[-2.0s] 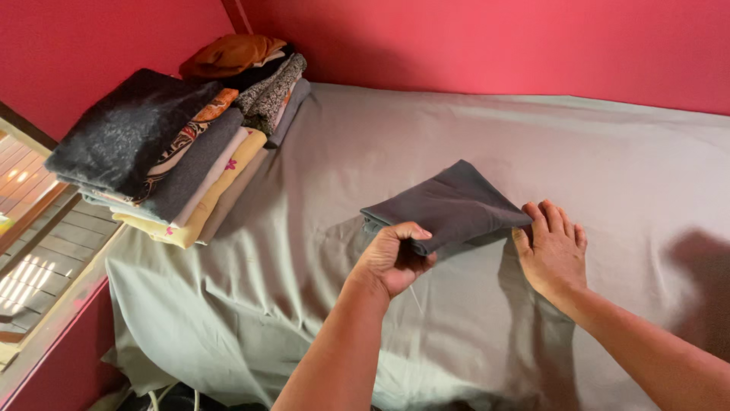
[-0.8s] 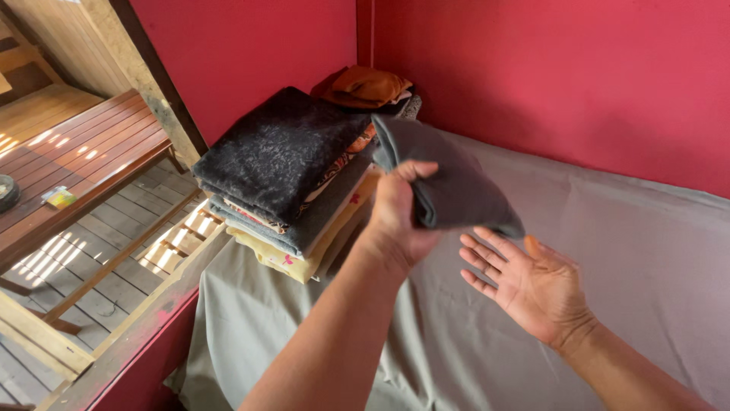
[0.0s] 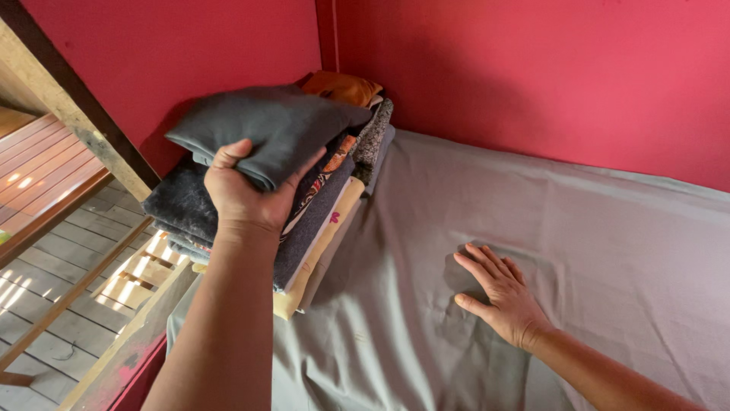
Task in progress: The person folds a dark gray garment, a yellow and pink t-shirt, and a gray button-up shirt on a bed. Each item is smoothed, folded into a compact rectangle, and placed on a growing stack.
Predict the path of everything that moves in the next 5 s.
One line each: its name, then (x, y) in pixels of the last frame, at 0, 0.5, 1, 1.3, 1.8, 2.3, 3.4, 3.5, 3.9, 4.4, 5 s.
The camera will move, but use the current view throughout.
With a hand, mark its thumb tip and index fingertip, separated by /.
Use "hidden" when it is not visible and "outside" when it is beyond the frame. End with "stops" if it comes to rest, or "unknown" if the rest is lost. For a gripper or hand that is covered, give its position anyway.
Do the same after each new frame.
folded dark gray garment: (268, 128) (237, 151) (244, 143) stops
left hand: (247, 143)/(263, 116) (212, 193)/(227, 169) (243, 140)/(208, 80) (298, 137)/(291, 128) (304, 135)/(297, 128) (472, 303)/(473, 267) outside outside outside outside outside
right hand: (456, 296)/(457, 251) (455, 298)/(455, 253) (456, 298)/(456, 253) (459, 297)/(463, 254) (462, 297)/(463, 252) (560, 313)/(579, 280) outside outside unknown

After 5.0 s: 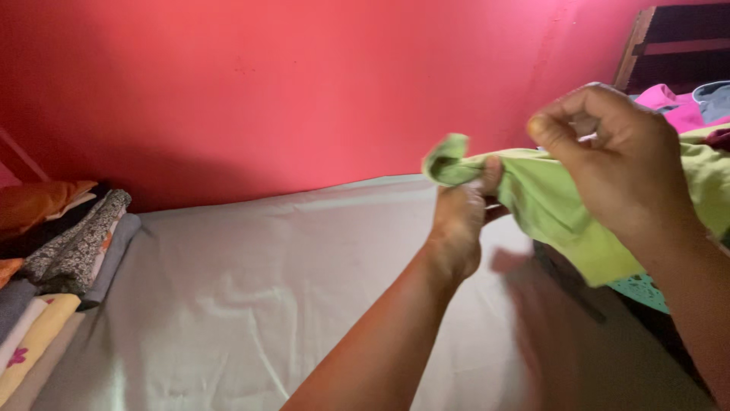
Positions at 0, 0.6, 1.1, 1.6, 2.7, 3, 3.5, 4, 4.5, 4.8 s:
yellow and pink t-shirt: (576, 211) (325, 264) (305, 253) (322, 249) (301, 74) (313, 215) (319, 259) (340, 278) stops
left hand: (492, 159)/(502, 161) (201, 248)/(178, 251) (310, 306)/(294, 283) (173, 307)/(183, 305) (123, 74)/(147, 88) (196, 248)/(193, 255) (166, 332)/(174, 312) (182, 359)/(167, 354) (182, 358)/(154, 349) (177, 401)/(162, 387)
right hand: (535, 128)/(540, 125) (462, 230)/(478, 227) (443, 290)/(454, 271) (498, 242)/(489, 249) (469, 168)/(471, 176) (497, 239)/(490, 252) (549, 279)/(536, 286) (518, 269)/(532, 290) (501, 280)/(512, 292) (503, 380)/(518, 367)

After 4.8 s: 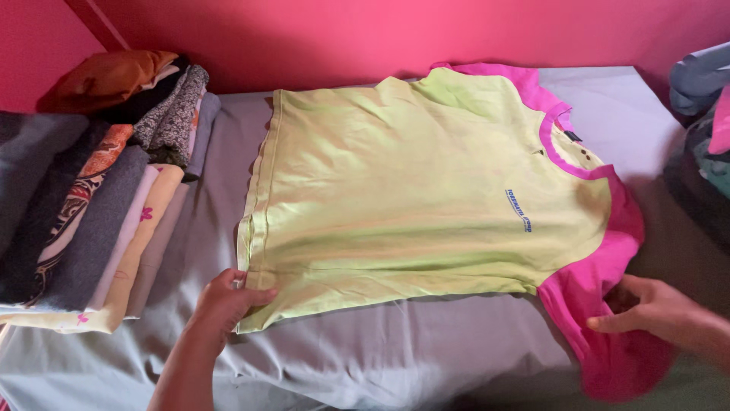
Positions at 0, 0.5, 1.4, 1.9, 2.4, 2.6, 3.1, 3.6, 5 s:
yellow and pink t-shirt: (431, 196) (431, 194) (432, 149) (431, 193) (427, 204) (412, 209) (412, 202) stops
left hand: (274, 292)/(256, 278) (260, 311)/(256, 266) (278, 189)/(268, 185) (237, 240)/(236, 238) (365, 188)/(362, 188) (475, 183)/(469, 176) (566, 216)/(562, 182) (540, 194)/(520, 159) (351, 214)/(350, 192)
right hand: (592, 313)/(606, 303) (682, 294)/(661, 261) (625, 183)/(629, 180) (648, 220)/(640, 216) (638, 242)/(631, 241) (641, 245)/(638, 246) (639, 263)/(641, 267) (645, 242)/(651, 251) (549, 215)/(557, 189)

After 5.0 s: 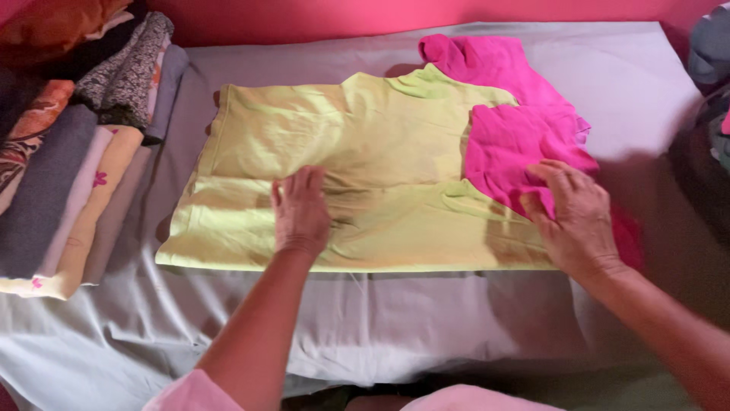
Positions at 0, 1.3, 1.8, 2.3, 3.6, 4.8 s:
left hand: (319, 192)/(320, 169) (306, 213)/(291, 177) (280, 195)/(251, 172) (483, 140)/(460, 127) (465, 171)/(452, 158) (477, 170)/(472, 160)
right hand: (529, 201)/(541, 173) (527, 209)/(552, 176) (530, 215)/(555, 183) (560, 131)/(578, 115) (606, 199)/(604, 200) (578, 165)/(582, 158)

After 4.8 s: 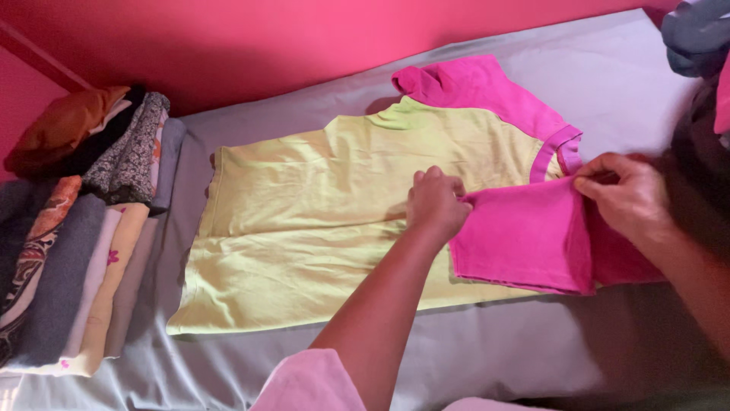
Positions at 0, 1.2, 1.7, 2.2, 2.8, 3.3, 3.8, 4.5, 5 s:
yellow and pink t-shirt: (388, 217) (384, 218) (355, 217) (358, 219) (353, 209) (358, 210) (358, 210) (386, 198) (353, 209)
left hand: (467, 200)/(460, 190) (272, 246)/(259, 242) (218, 217)/(192, 216) (229, 183)/(205, 182) (222, 166)/(196, 156) (317, 179)/(308, 153) (318, 167)/(300, 140) (275, 143)/(271, 125) (230, 193)/(236, 180)
right hand: (577, 177)/(580, 169) (497, 223)/(513, 179) (461, 207)/(468, 178) (418, 169)/(429, 140) (403, 142)/(418, 111) (488, 141)/(514, 109) (488, 129)/(521, 98) (475, 89)/(479, 39) (513, 129)/(511, 118)

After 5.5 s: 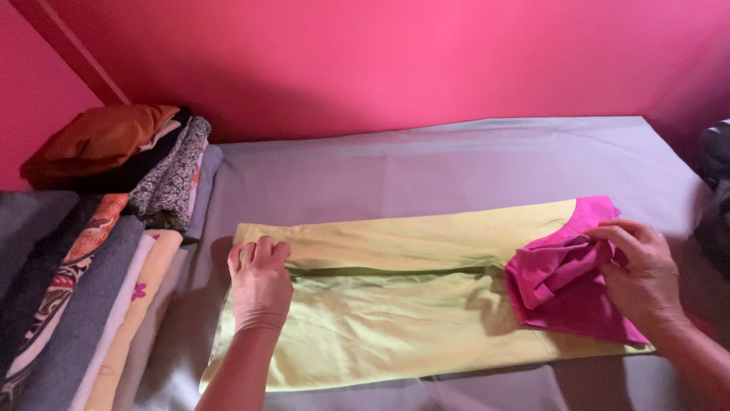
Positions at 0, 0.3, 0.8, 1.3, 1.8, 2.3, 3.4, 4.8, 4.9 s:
left hand: (278, 265)/(286, 254) (269, 268)/(273, 258) (252, 271)/(231, 266) (235, 255)/(235, 269) (303, 247)/(290, 225) (258, 235)/(253, 232) (505, 269)/(499, 236) (544, 328)/(527, 316) (543, 329)/(513, 315)
right hand: (597, 260)/(586, 237) (579, 271)/(574, 246) (587, 272)/(580, 244) (587, 272)/(580, 246) (589, 276)/(580, 248) (589, 275)/(581, 247) (607, 199)/(613, 205) (689, 371)/(684, 367) (671, 370)/(669, 370)

